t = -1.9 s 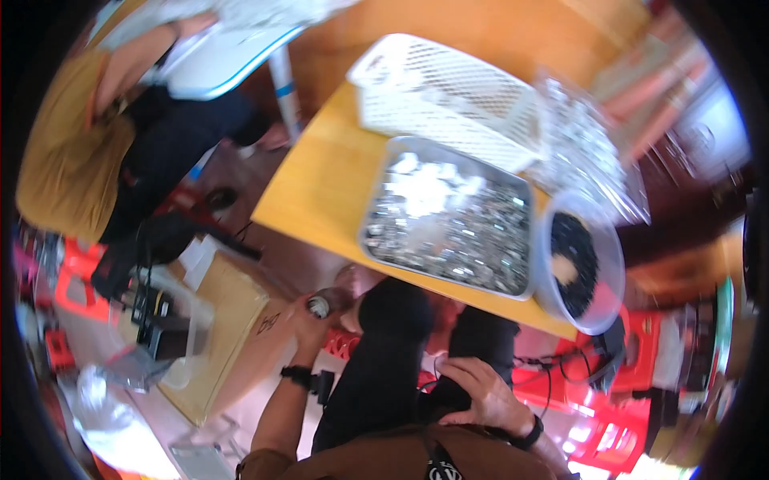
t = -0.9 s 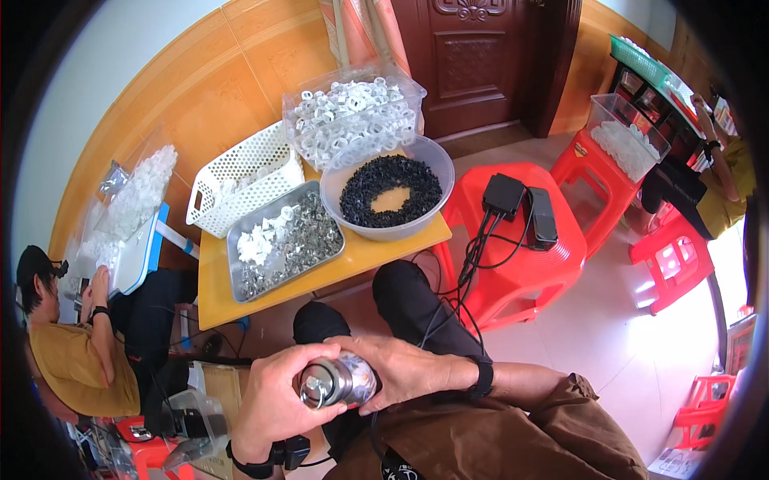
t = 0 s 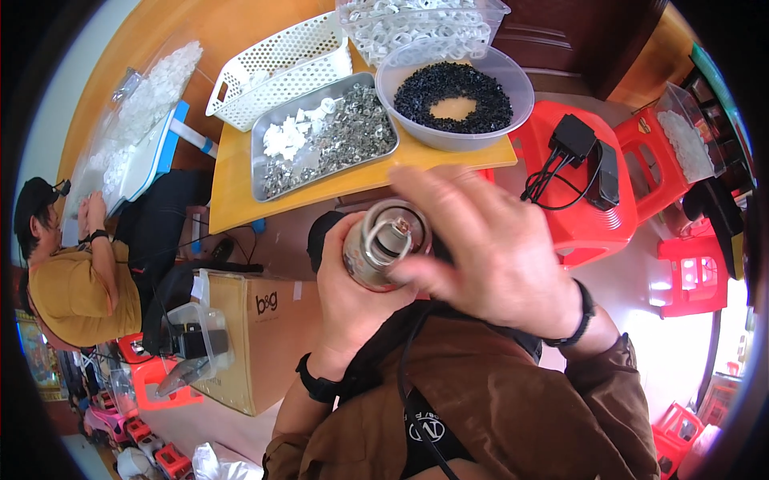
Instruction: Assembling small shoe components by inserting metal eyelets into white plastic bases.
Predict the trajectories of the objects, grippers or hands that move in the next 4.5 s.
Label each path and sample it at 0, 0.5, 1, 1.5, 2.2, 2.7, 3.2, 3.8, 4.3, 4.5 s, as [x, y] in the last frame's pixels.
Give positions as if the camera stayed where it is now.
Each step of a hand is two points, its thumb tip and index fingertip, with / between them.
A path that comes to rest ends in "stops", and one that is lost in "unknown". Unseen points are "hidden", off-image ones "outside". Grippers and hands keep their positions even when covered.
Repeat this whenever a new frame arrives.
floral metal bottle: [373, 256] [384, 267] [391, 308] [394, 278] [386, 285] [368, 286] [354, 280] [345, 260] [364, 264] [365, 267]
steel bottle cap: [394, 234] [389, 256] [389, 275] [400, 252] [393, 253] [390, 251] [388, 247] [473, 220] [557, 220] [598, 222]
left hand: [421, 277]/[365, 218] [421, 303]/[398, 239] [419, 323]/[404, 254] [424, 298]/[399, 233] [421, 307]/[397, 237] [407, 300]/[389, 247] [403, 302]/[372, 238] [395, 321]/[311, 193] [423, 280]/[343, 180] [422, 276]/[340, 182]
right hand: [403, 268]/[410, 176] [371, 260]/[377, 230] [400, 330]/[357, 286] [415, 289]/[367, 240] [408, 291]/[375, 250] [396, 289]/[372, 248] [399, 274]/[384, 220] [462, 246]/[465, 195] [547, 255]/[558, 188] [588, 246]/[602, 195]

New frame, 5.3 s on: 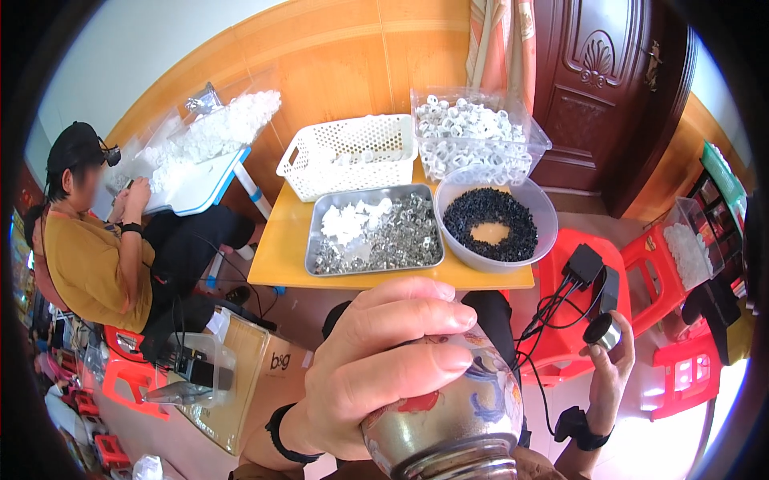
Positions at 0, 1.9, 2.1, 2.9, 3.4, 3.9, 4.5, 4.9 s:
floral metal bottle: [447, 408] [447, 388] [442, 407] [466, 429] [431, 386] [435, 406] [464, 439] [458, 451]
left hand: [476, 399]/[456, 354] [461, 380]/[454, 309] [462, 400]/[456, 349] [459, 470]/outside [472, 378]/[443, 308] [450, 392]/[422, 336] [493, 453]/[489, 455] outside

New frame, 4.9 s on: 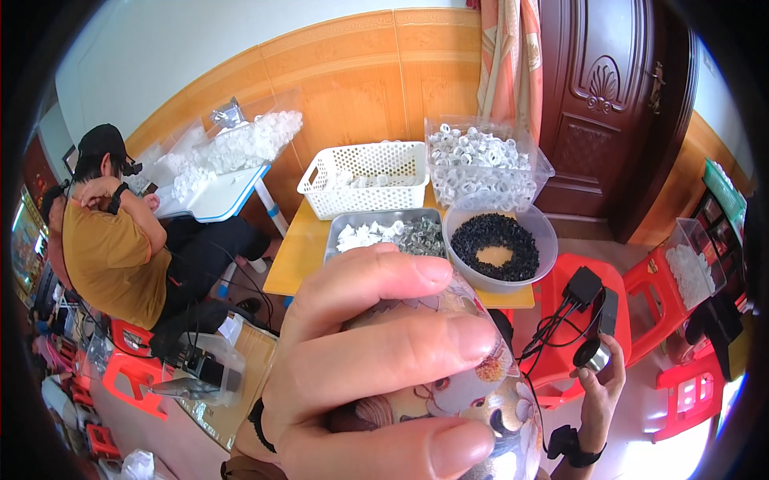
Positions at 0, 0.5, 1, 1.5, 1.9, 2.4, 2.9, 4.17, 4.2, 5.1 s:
floral metal bottle: [442, 390] [419, 383] [417, 377] [434, 414] [443, 399] [399, 360] [403, 353] [421, 381] stops
steel bottle cap: [591, 354] [588, 349] [592, 353] [592, 357] [591, 357] [584, 348] [489, 340] [429, 372] [427, 373] [438, 379]
left hand: [468, 457]/[478, 435] [435, 391]/[426, 325] [440, 360]/[416, 315] [455, 400]/[444, 373] [452, 445]/[434, 420] [436, 426]/[423, 371] [427, 386]/[412, 318] [433, 404]/[429, 353] stops
right hand: [583, 369]/[600, 337] [579, 363]/[598, 330] [583, 367]/[602, 333] [581, 372]/[600, 340] [580, 372]/[600, 340] [572, 366]/[594, 329] [473, 375]/[485, 307] [437, 398]/[422, 346] [435, 395]/[418, 345] [462, 411]/[425, 364]

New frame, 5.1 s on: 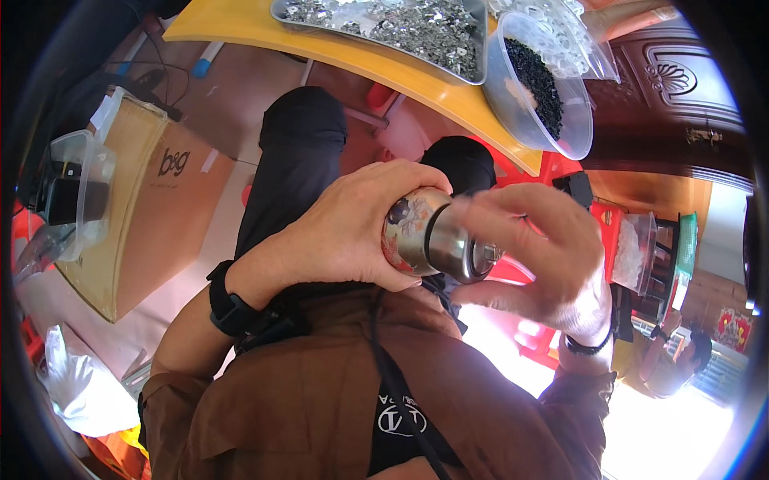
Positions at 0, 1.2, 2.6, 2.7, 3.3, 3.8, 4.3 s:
floral metal bottle: [412, 232] [442, 284] [254, 119] [255, 120] hidden hidden hidden
steel bottle cap: [463, 244] [479, 308] [251, 112] [250, 114] hidden hidden hidden
left hand: [418, 275]/[444, 190] [431, 315]/[484, 246] [270, 115]/[236, 110] [270, 113]/[236, 110] [238, 145]/[236, 146] [234, 138]/[234, 139] [249, 144]/[253, 143]
right hand: [474, 305]/[463, 215] [461, 319]/[476, 284] [440, 186]/[441, 179] [443, 177]/[443, 173] [442, 186]/[435, 172] [441, 197]/[434, 184] [422, 190]/[418, 166]

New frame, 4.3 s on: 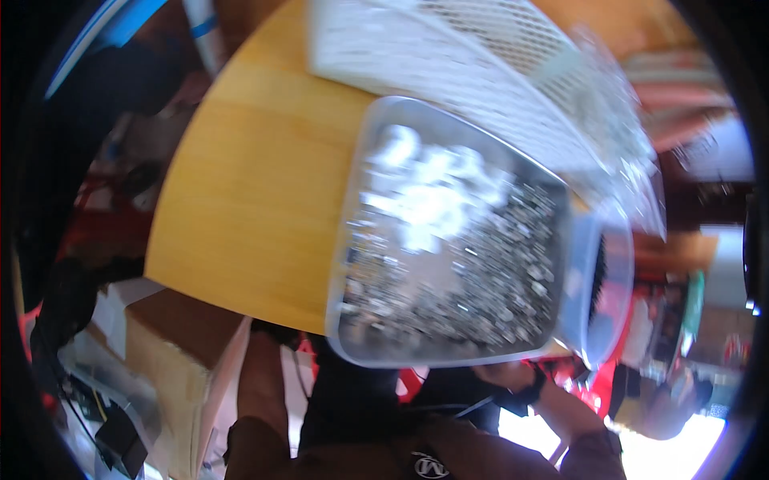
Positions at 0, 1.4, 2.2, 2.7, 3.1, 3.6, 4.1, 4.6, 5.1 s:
round white plastic base: hidden hidden hidden hidden [501, 267] [463, 440] [448, 433] [414, 424] [419, 411]
left hand: [277, 272]/[281, 267] [275, 337]/[300, 336] [330, 355]/[342, 325] [337, 355]/[345, 322] [348, 356]/[356, 333] [462, 446]/[467, 425] [440, 445]/[443, 425] [406, 436]/[408, 419] [400, 427]/[419, 396]
right hand: [467, 359]/[465, 340] [541, 366]/[541, 346] [505, 231]/[494, 212] [490, 213]/[481, 202] [519, 267]/[517, 257] [484, 437]/[485, 432] [536, 354]/[533, 341] [511, 270]/[509, 262] [534, 355]/[531, 344]

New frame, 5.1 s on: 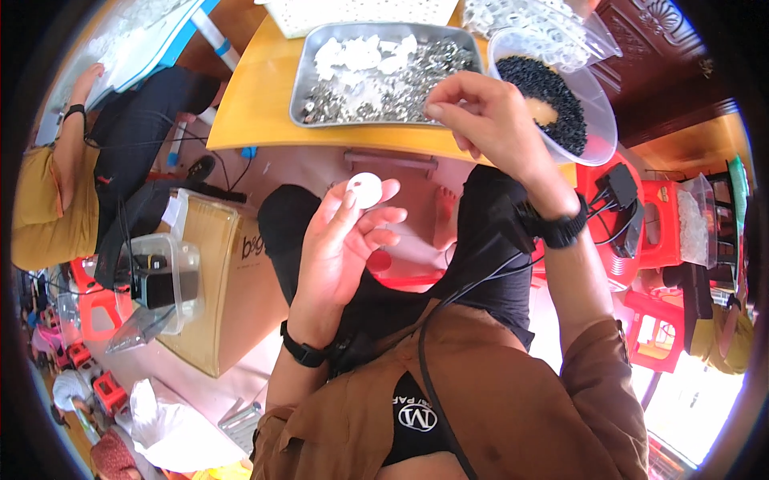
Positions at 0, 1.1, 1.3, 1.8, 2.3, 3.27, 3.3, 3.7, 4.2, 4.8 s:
round white plastic base: [364, 190] [424, 214] [417, 214] [421, 224] [429, 229] [444, 251] [446, 250] [453, 260] [458, 273] [462, 269]
small metal eyelet: [427, 114] [442, 218] [448, 218] [444, 222] [438, 236] [446, 245] [447, 244] [455, 256] [467, 261] [464, 270]
left hand: [342, 194]/[366, 181] [410, 218]/[416, 211] [413, 229]/[410, 214] [424, 248]/[414, 213] [432, 251]/[417, 208] [450, 267]/[437, 234] [451, 269]/[438, 235] [454, 277]/[449, 247] [455, 290]/[455, 254] [461, 286]/[461, 253]
right hand: [434, 110]/[434, 110] [455, 232]/[458, 224] [460, 233]/[467, 223] [460, 233]/[459, 226] [451, 244]/[449, 236] [451, 251]/[456, 243] [452, 253]/[456, 246] [467, 265]/[472, 254] [477, 255]/[485, 248] [469, 258]/[481, 256]

